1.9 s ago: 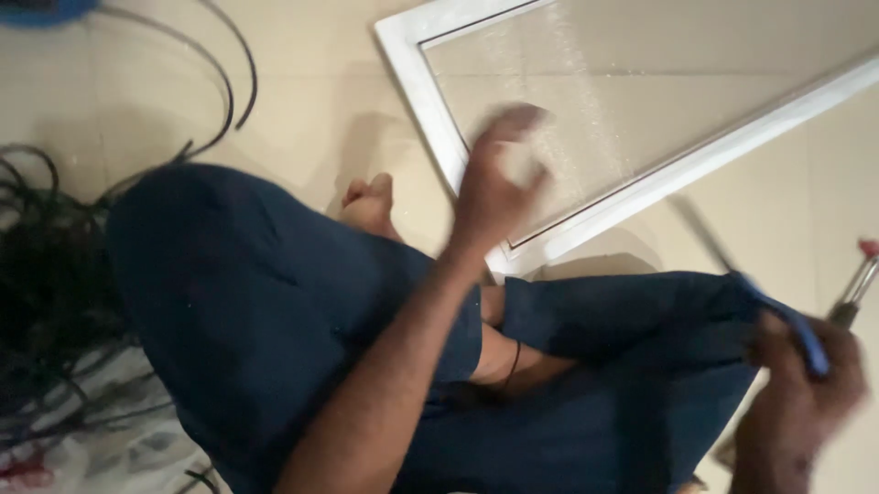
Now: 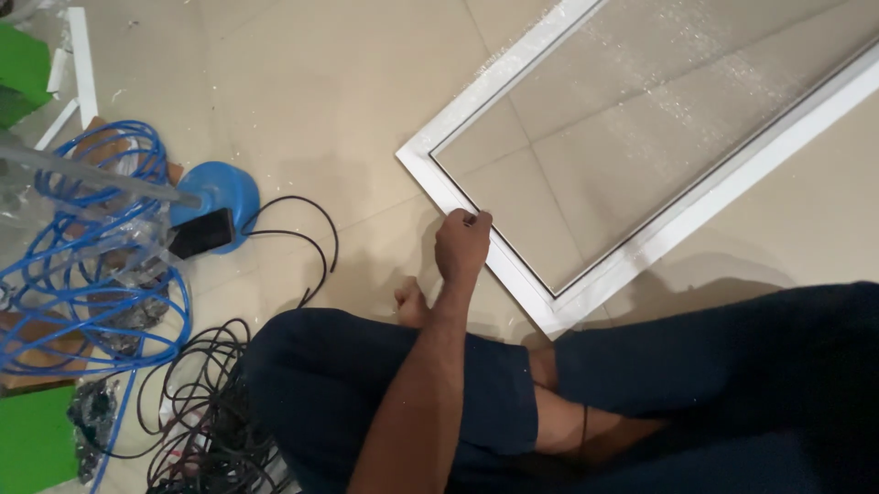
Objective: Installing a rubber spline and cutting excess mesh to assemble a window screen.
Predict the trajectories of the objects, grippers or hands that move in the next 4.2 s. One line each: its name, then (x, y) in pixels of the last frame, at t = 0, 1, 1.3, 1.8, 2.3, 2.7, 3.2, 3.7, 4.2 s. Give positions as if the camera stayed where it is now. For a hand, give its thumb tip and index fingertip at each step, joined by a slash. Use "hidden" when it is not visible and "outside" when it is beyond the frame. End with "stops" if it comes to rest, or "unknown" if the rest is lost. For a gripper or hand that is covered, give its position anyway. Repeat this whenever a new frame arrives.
white-framed mesh window screen: (659, 110) (585, 125) (602, 112) (648, 73) (674, 60) (665, 15) (617, 75) stops
blue-handled scissors: hidden hidden outside outside hidden hidden hidden (649, 192) (562, 229)
left hand: (485, 215)/(475, 223) (413, 157)/(384, 152) (435, 166)/(415, 165) (449, 162)/(428, 159) (433, 149)/(423, 149) (419, 117)/(411, 116) (590, 182)/(607, 136) (621, 209)/(628, 198) (524, 218)/(524, 210)
right hand: (826, 326)/(826, 317) outside outside outside (839, 223)/(869, 215) (809, 147)/(835, 134) unknown

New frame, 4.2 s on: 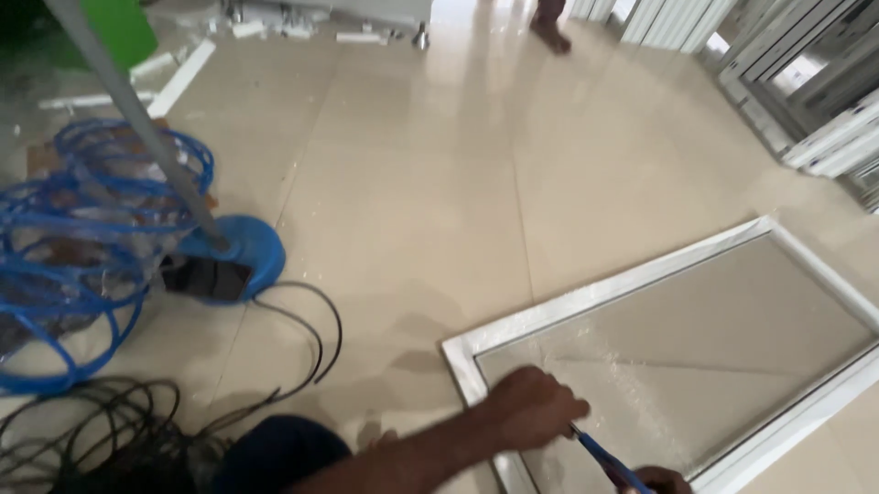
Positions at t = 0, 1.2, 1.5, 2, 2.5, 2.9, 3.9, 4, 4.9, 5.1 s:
white-framed mesh window screen: (687, 357) (628, 327) (630, 327) (631, 327) (631, 322) (629, 325) (663, 346) (662, 346) (650, 343) (645, 343)
blue-handled scissors: (591, 446) (524, 372) (523, 375) (523, 374) (522, 372) (519, 373) (520, 358) (526, 370) (508, 369) (505, 369)
left hand: (566, 422)/(566, 415) (474, 355)/(468, 341) (474, 355)/(468, 341) (475, 355)/(468, 338) (477, 357)/(468, 337) (473, 354)/(470, 345) (473, 343)/(471, 336) (472, 344)/(470, 337) (466, 348)/(468, 340) (465, 350)/(467, 342)

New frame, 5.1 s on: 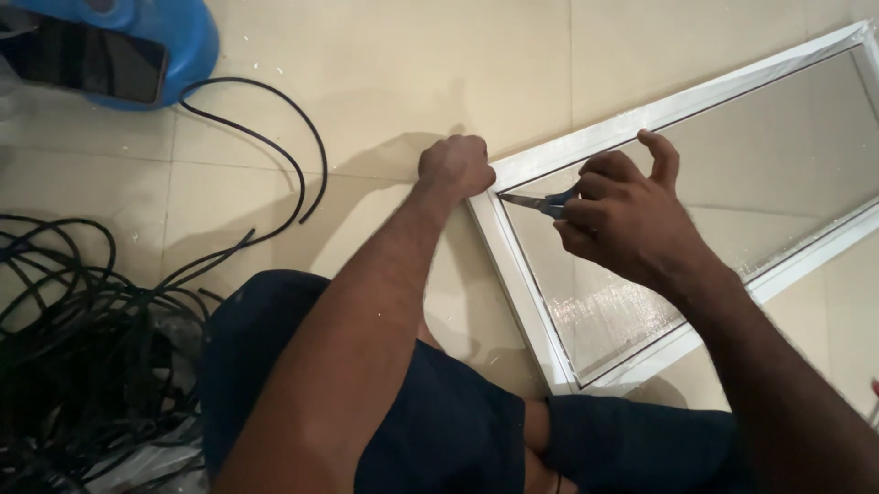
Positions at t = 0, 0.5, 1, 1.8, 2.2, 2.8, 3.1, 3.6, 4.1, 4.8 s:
white-framed mesh window screen: (717, 189) (745, 202) (691, 217) (717, 200) (710, 217) (716, 222) (720, 218) (717, 223) (716, 206) (707, 196)
blue-handled scissors: (549, 204) (574, 200) (682, 379) outside outside outside outside outside outside hidden
black and orange utility knife: hidden hidden hidden hidden hidden outside outside (734, 352) (735, 323) (673, 293)
left hand: (478, 173)/(479, 164) (495, 158)/(474, 156) (465, 199)/(444, 188) (489, 189)/(474, 199) (492, 175)/(479, 181) (491, 164)/(472, 171) (493, 163)/(473, 168) (489, 160)/(472, 167) (479, 155)/(470, 160) (473, 158)/(463, 156)

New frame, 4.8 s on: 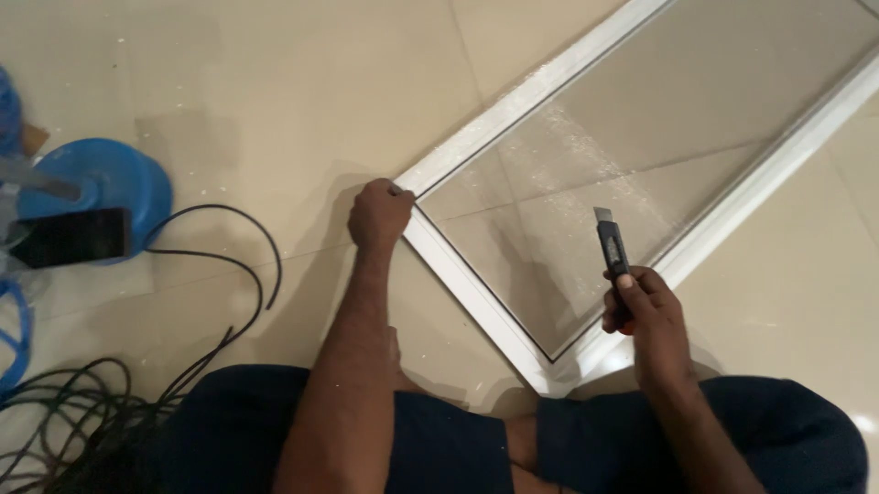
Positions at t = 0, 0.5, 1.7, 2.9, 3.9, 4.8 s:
white-framed mesh window screen: (639, 148) (608, 158) (585, 173) (610, 185) (627, 191) (625, 206)
black and orange utility knife: (615, 266) (456, 211) (446, 215) (476, 255) (472, 243) (489, 278)
left hand: (406, 196)/(400, 195) (408, 193)/(399, 205) (408, 187)/(401, 199) (410, 186)/(402, 204) (431, 211)/(419, 229) (420, 214)/(416, 226)
right hand: (622, 276)/(605, 276) (470, 227)/(467, 202) (458, 228)/(453, 205) (494, 275)/(483, 243) (483, 257)/(472, 234) (501, 290)/(486, 263)

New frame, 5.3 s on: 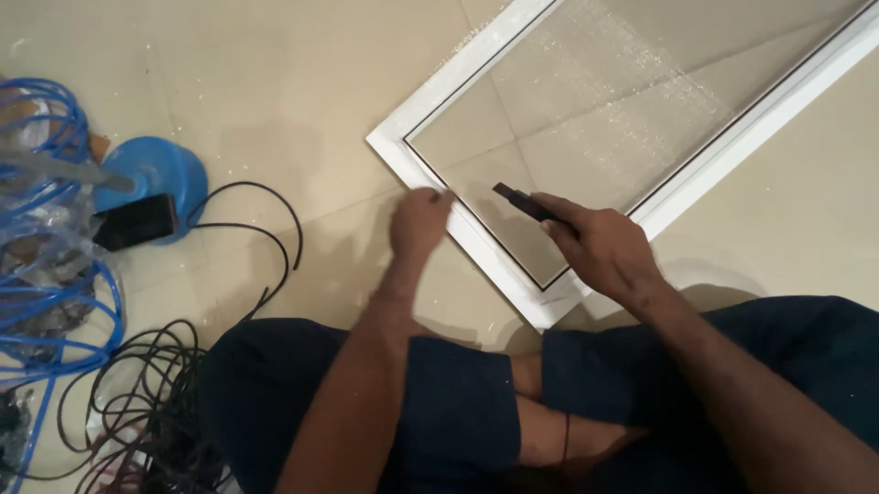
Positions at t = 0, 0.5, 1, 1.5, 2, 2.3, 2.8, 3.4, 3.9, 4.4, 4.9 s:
white-framed mesh window screen: (618, 107) (598, 109) (596, 111) (583, 109) (592, 107) (591, 112) (584, 114) (576, 119) (580, 122) (580, 112) (598, 94)
black and orange utility knife: (532, 209) (514, 221) (510, 219) (542, 259) (569, 247) (554, 253) (547, 265) (538, 264) (547, 278) (544, 271) (552, 256)
left hand: (450, 187)/(443, 205) (457, 191)/(455, 203) (454, 188)/(454, 201) (448, 184)/(452, 197) (505, 227)/(488, 240) (504, 238)/(492, 243) (497, 236)/(488, 245) (501, 237)/(495, 243) (497, 233)/(488, 244) stops
right hand: (543, 229)/(537, 196) (529, 236)/(518, 209) (521, 232)/(511, 207) (558, 274)/(536, 241) (585, 273)/(576, 230) (567, 275)/(559, 240) (559, 284)/(548, 251) (551, 283)/(538, 248) (558, 296)/(539, 263) (560, 295)/(535, 260) (578, 277)/(558, 245)

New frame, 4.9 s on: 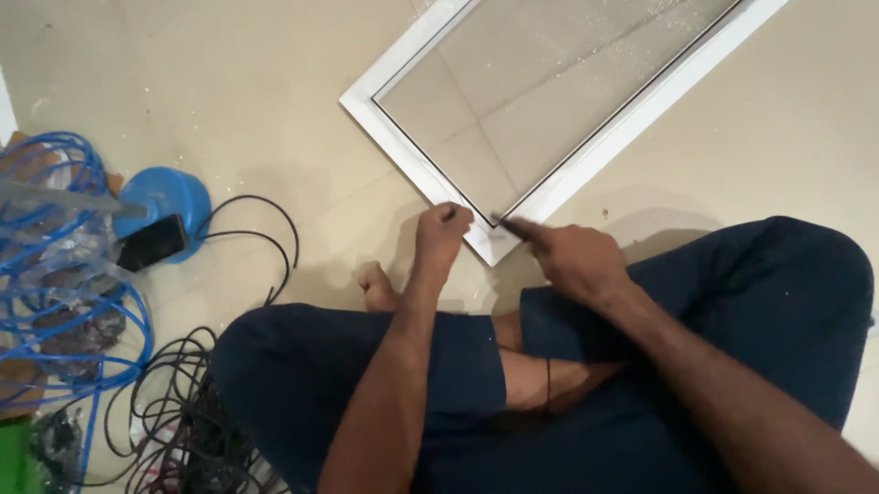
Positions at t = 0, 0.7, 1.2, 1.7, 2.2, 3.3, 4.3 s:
white-framed mesh window screen: (543, 75) (575, 30) (554, 11) (445, 10) (452, 46) (455, 48) (458, 55)
black and orange utility knife: (521, 231) (639, 168) (646, 126) (685, 100) (700, 125) (399, 102) (388, 106)
left hand: (467, 218)/(469, 227) (370, 104)/(351, 88) (368, 163)/(361, 147) (405, 164)/(393, 174) (413, 165)/(413, 182) (364, 99)/(369, 120) (360, 99)/(369, 115)
right hand: (546, 248)/(526, 221) (640, 167)/(631, 172) (652, 126)/(640, 135) (689, 101)/(681, 108) (703, 120)/(684, 127) (406, 109)/(408, 94) (400, 116)/(388, 97)

